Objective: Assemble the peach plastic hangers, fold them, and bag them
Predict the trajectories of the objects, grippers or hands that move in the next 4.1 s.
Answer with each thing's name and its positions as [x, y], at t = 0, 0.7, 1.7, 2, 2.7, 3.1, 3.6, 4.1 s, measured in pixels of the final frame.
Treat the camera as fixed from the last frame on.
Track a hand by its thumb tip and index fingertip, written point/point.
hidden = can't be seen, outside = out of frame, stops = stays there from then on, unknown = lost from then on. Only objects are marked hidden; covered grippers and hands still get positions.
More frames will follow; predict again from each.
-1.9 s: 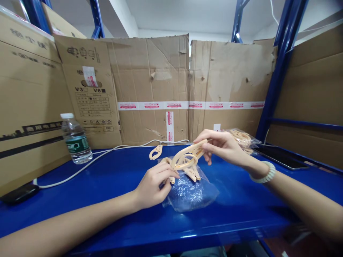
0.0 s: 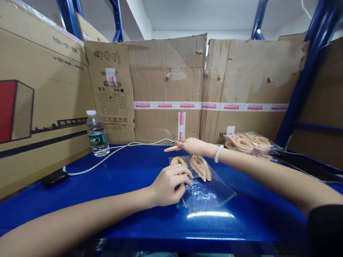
folded peach plastic hanger: [182, 161] [211, 186] hidden hidden hidden hidden hidden hidden
clear plastic bag of folded hangers: [200, 183] [196, 180] [197, 174] [195, 168] [190, 169] [189, 168] [186, 166] [189, 159]
left hand: [183, 181]/[192, 188] [182, 174]/[194, 170] [184, 185]/[184, 188] [180, 168]/[173, 174] [173, 177]/[178, 176] [175, 184]/[186, 183] [183, 184]/[181, 181] [168, 165]/[169, 169]

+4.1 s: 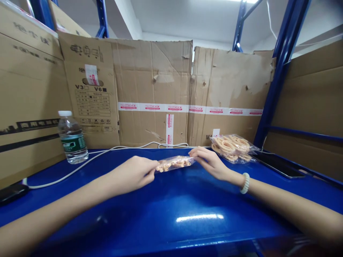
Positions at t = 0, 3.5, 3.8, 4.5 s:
clear plastic bag of folded hangers: [175, 163] [119, 153] stops
clear plastic hanger bag: [232, 143] [233, 143] [231, 139] [187, 147]
bunch of folded peach hangers: hidden [231, 143] [231, 139] [184, 153]
left hand: [153, 170]/[155, 175] [224, 141]/[221, 142] [224, 140]/[222, 141] [169, 163]/[175, 158]
right hand: [194, 156]/[192, 161] [243, 138]/[247, 143] [238, 138]/[243, 142] unknown

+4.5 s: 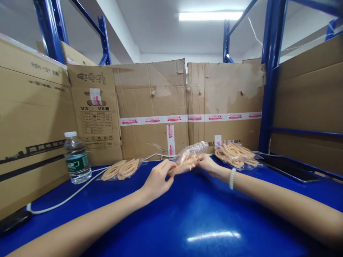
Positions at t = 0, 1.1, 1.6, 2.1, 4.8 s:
clear plastic hanger bag: [188, 160] [183, 188] [187, 193] [188, 195] [130, 162]
bunch of folded peach hangers: [186, 164] [182, 183] [180, 187] [183, 187] [199, 180]
peach plastic folding hanger: hidden [178, 198] [177, 206] [181, 206] [195, 191]
left hand: [172, 176]/[178, 171] [164, 176]/[161, 186] [166, 180]/[165, 190] [167, 175]/[162, 185] [178, 201]/[188, 192]

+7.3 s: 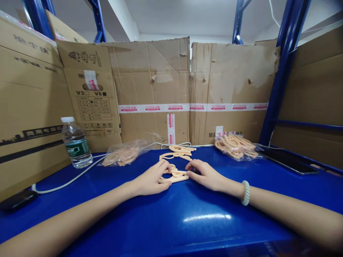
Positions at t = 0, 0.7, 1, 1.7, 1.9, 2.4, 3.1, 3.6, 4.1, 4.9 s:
peach plastic folding hanger: [174, 177] [176, 178] [166, 167] [175, 181] [174, 188] [170, 204] [168, 207] [165, 189] [171, 182] [173, 180]
small curved peach hanger piece: hidden hidden hidden hidden hidden hidden hidden [203, 154] [208, 170] [212, 176]
left hand: [168, 180]/[172, 174] [177, 169]/[178, 174] [167, 155]/[168, 158] [179, 169]/[182, 179] [182, 176]/[182, 177] [183, 182]/[185, 187] [182, 181]/[177, 194] [179, 170]/[182, 173] [174, 167]/[175, 163] [181, 176]/[181, 166]
right hand: [187, 172]/[186, 171] [186, 168]/[187, 166] [188, 186]/[187, 187] [191, 170]/[199, 165] [190, 173]/[192, 168] [190, 183]/[184, 185] [191, 188]/[190, 190] [206, 165]/[198, 149] [208, 166]/[203, 158] [185, 196]/[181, 195]

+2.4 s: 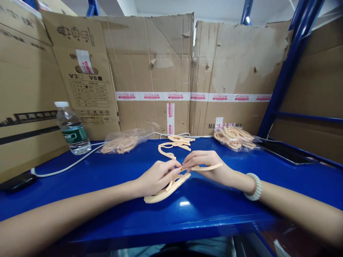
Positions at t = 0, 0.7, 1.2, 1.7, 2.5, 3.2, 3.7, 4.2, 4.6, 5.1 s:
peach plastic folding hanger: [168, 188] [166, 191] [164, 175] [169, 169] [171, 166] [171, 161] [171, 162] [167, 161] stops
small curved peach hanger piece: hidden hidden [202, 143] [206, 159] [210, 158] stops
left hand: [181, 168]/[183, 174] [180, 168]/[175, 179] [177, 157]/[180, 161] [173, 155]/[174, 151] [179, 163]/[179, 154] [178, 154]/[177, 164] [177, 154]/[174, 162] [169, 150]/[167, 160] [166, 149]/[166, 159] [165, 149]/[166, 158]
right hand: [188, 169]/[182, 171] [189, 174]/[188, 176] [205, 154]/[197, 139] [206, 155]/[201, 147] [183, 181]/[179, 181] [189, 170]/[188, 170] [191, 173]/[189, 176] [188, 170]/[190, 174] [200, 156]/[200, 160] [213, 170]/[205, 165]

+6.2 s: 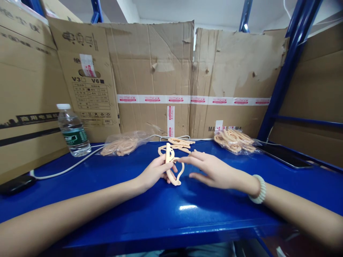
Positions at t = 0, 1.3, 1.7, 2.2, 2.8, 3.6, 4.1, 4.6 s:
peach plastic folding hanger: [173, 166] [168, 177] [167, 181] [157, 176] [167, 174] [179, 174] [177, 182] [177, 184]
curved peach hanger piece: hidden [203, 186] [201, 187] [205, 150] [207, 159] stops
left hand: [177, 162]/[175, 163] [174, 170]/[175, 171] [175, 174]/[174, 173] [172, 156]/[170, 167] [168, 156]/[169, 158] [178, 175]/[182, 166] [181, 185]/[176, 187] [178, 185]/[177, 189]
right hand: [191, 174]/[181, 163] [185, 171]/[185, 181] [183, 176]/[192, 186] [199, 153]/[197, 155] [208, 156]/[200, 159] [185, 185]/[189, 181] [183, 192]/[187, 186] [182, 196]/[187, 191]

